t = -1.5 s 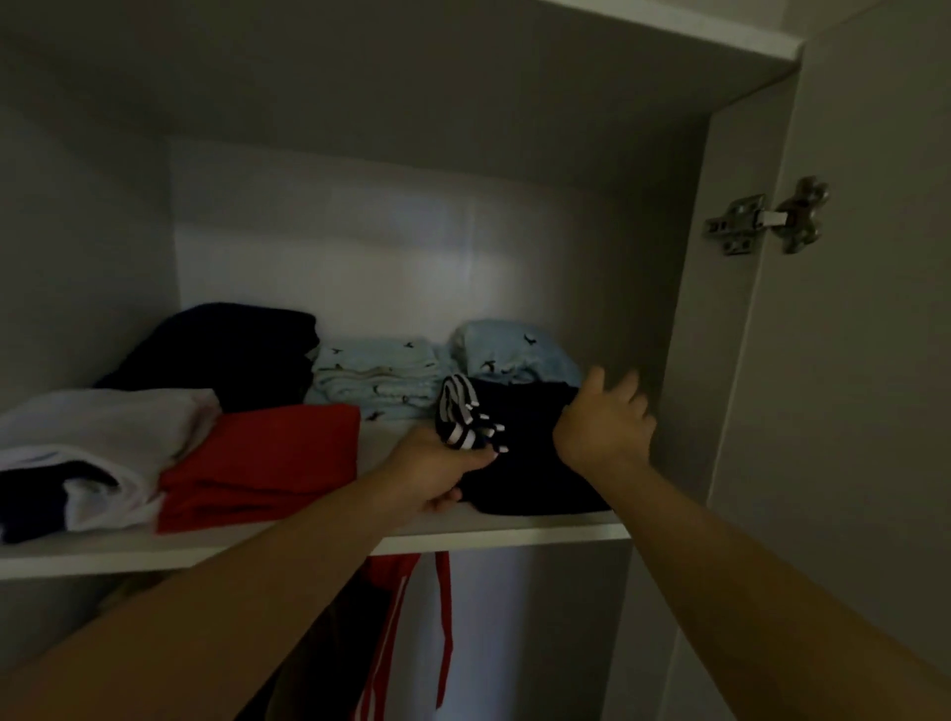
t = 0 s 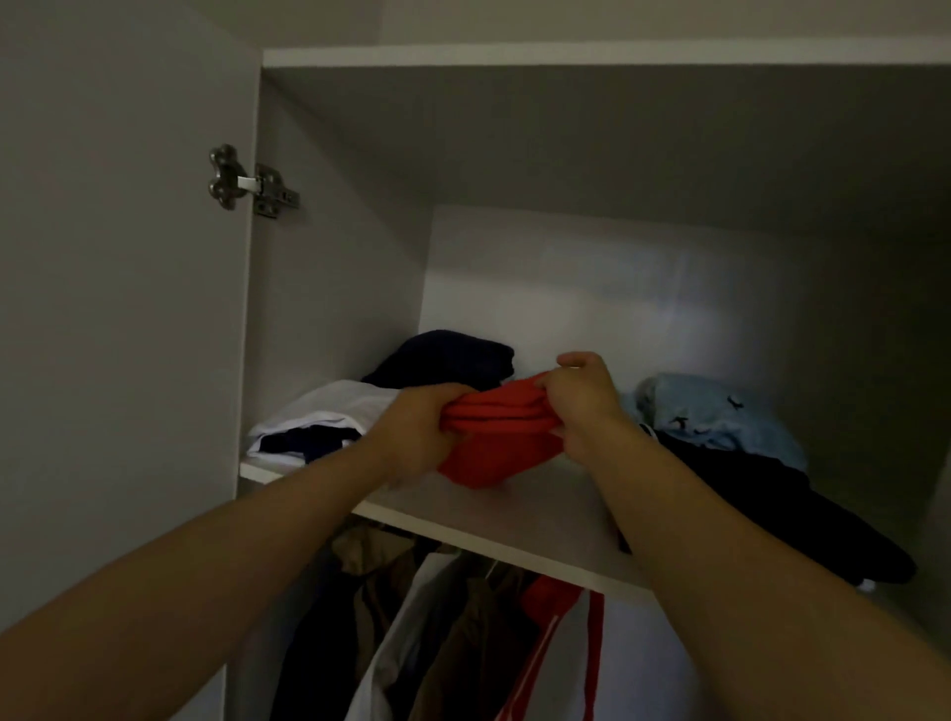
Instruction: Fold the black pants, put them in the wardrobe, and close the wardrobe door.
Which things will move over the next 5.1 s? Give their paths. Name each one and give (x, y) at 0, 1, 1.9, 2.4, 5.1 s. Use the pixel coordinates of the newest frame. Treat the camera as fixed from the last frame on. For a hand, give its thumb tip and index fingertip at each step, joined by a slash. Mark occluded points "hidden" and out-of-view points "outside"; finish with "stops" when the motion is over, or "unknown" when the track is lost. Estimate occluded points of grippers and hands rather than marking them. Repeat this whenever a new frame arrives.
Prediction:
black pants with white stripes: (773, 508) (773, 508) (773, 508) (716, 506) (495, 479)
folded red garment: (501, 431) (371, 400) (355, 397) stops
left hand: (458, 426)/(476, 400) (352, 375)/(358, 370) (604, 372)/(599, 378) (719, 493)/(696, 495) (703, 393)/(726, 410)
right hand: (545, 382)/(551, 358) (389, 402)/(400, 383) (654, 353)/(660, 351) (733, 506)/(744, 502) (745, 410)/(733, 414)

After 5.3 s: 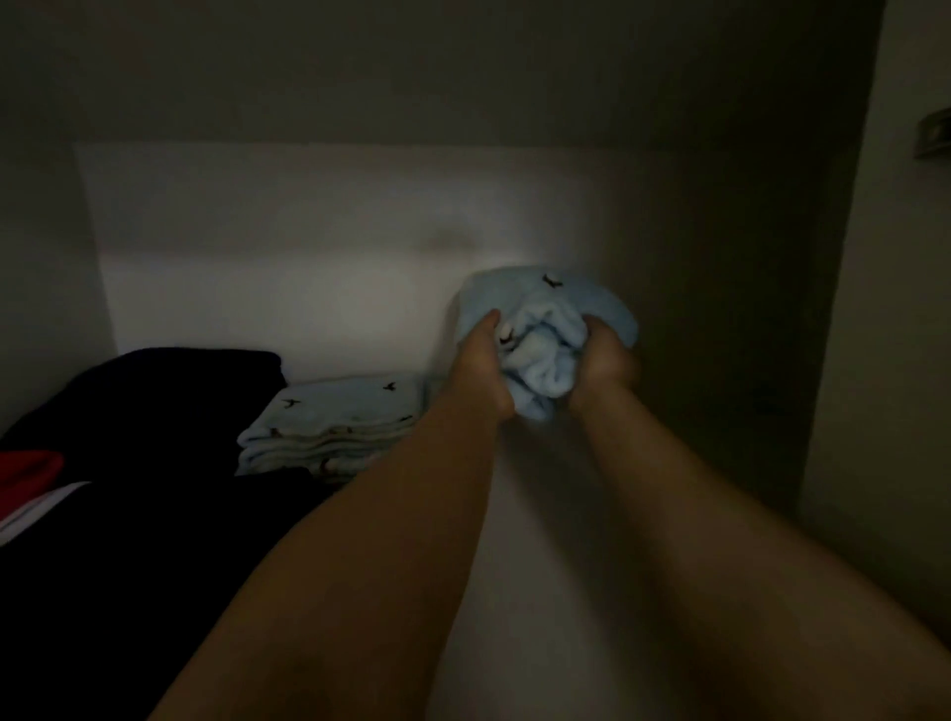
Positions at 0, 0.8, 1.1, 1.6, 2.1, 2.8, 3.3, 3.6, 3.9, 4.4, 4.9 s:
light blue fleece garment: (542, 330) (349, 372) (342, 362) (327, 361) (316, 404) stops
left hand: (506, 310)/(526, 326) (287, 385)/(274, 381) (273, 371)/(253, 362) (266, 423)/(272, 410) outside outside outside outside outside outside outside
right hand: (575, 318)/(574, 331) (367, 366)/(418, 377) (359, 356)/(410, 337) (327, 422)/(347, 449) outside outside outside outside outside outside outside

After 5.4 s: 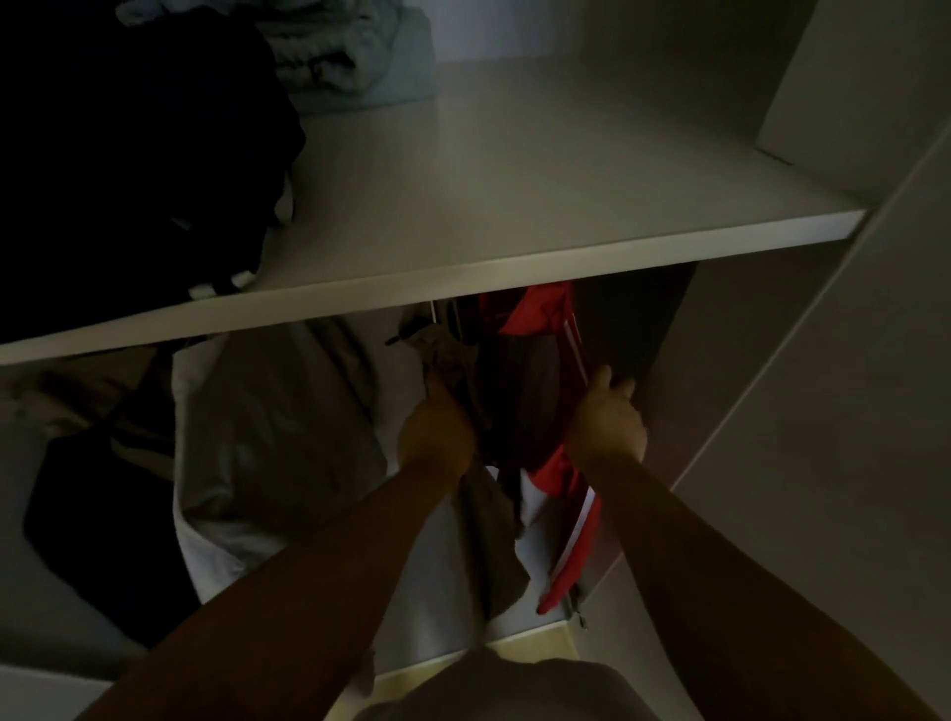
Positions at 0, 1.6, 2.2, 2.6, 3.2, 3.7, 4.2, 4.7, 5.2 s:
olive-brown garment on hanger: (473, 468) (452, 452) (457, 454) (403, 491) hidden hidden hidden hidden hidden
off-white garment on hanger: (267, 453) (354, 496) (331, 485) (294, 504) (302, 624) stops
white left wardrobe door: (37, 696) (37, 696) (37, 696) (37, 696) (37, 696) (37, 696) outside hidden hidden
left hand: (459, 402)/(432, 371) (293, 423)/(276, 427) (286, 418)/(273, 436) (245, 494)/(206, 458) outside unknown
right hand: (581, 414)/(606, 368) (454, 402)/(464, 368) (457, 404)/(473, 367) (429, 439)/(458, 423) outside unknown

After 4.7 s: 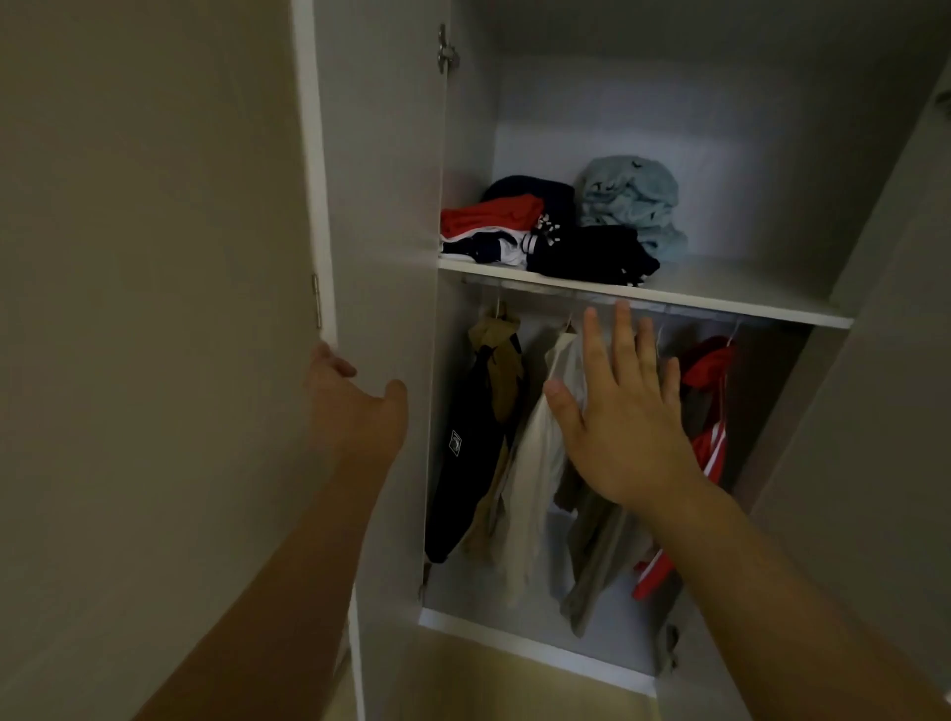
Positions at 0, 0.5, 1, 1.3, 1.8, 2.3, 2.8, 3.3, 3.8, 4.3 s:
white left wardrobe door: (371, 312) (488, 294) (522, 260) (526, 249) (576, 250) stops
white right wardrobe door: (869, 446) (869, 446) (869, 446) (869, 446) (869, 446) outside (896, 304) (732, 255) (698, 253) (690, 252)
left hand: (399, 378)/(352, 366) (539, 359)/(501, 287) (631, 321)/(620, 265) (633, 318)/(620, 258) (694, 345)/(692, 289) (776, 389)/(795, 336) (728, 365)/(737, 318) (629, 324)/(628, 288) (613, 311)/(624, 278) (613, 332)/(631, 288)
right hand: (556, 377)/(597, 306) (578, 345)/(616, 297) (649, 329)/(690, 290) (674, 326)/(720, 295) (877, 349)/outside outside (919, 401)/(929, 407) (668, 324)/(707, 281) (653, 319)/(660, 273) (644, 324)/(656, 271)

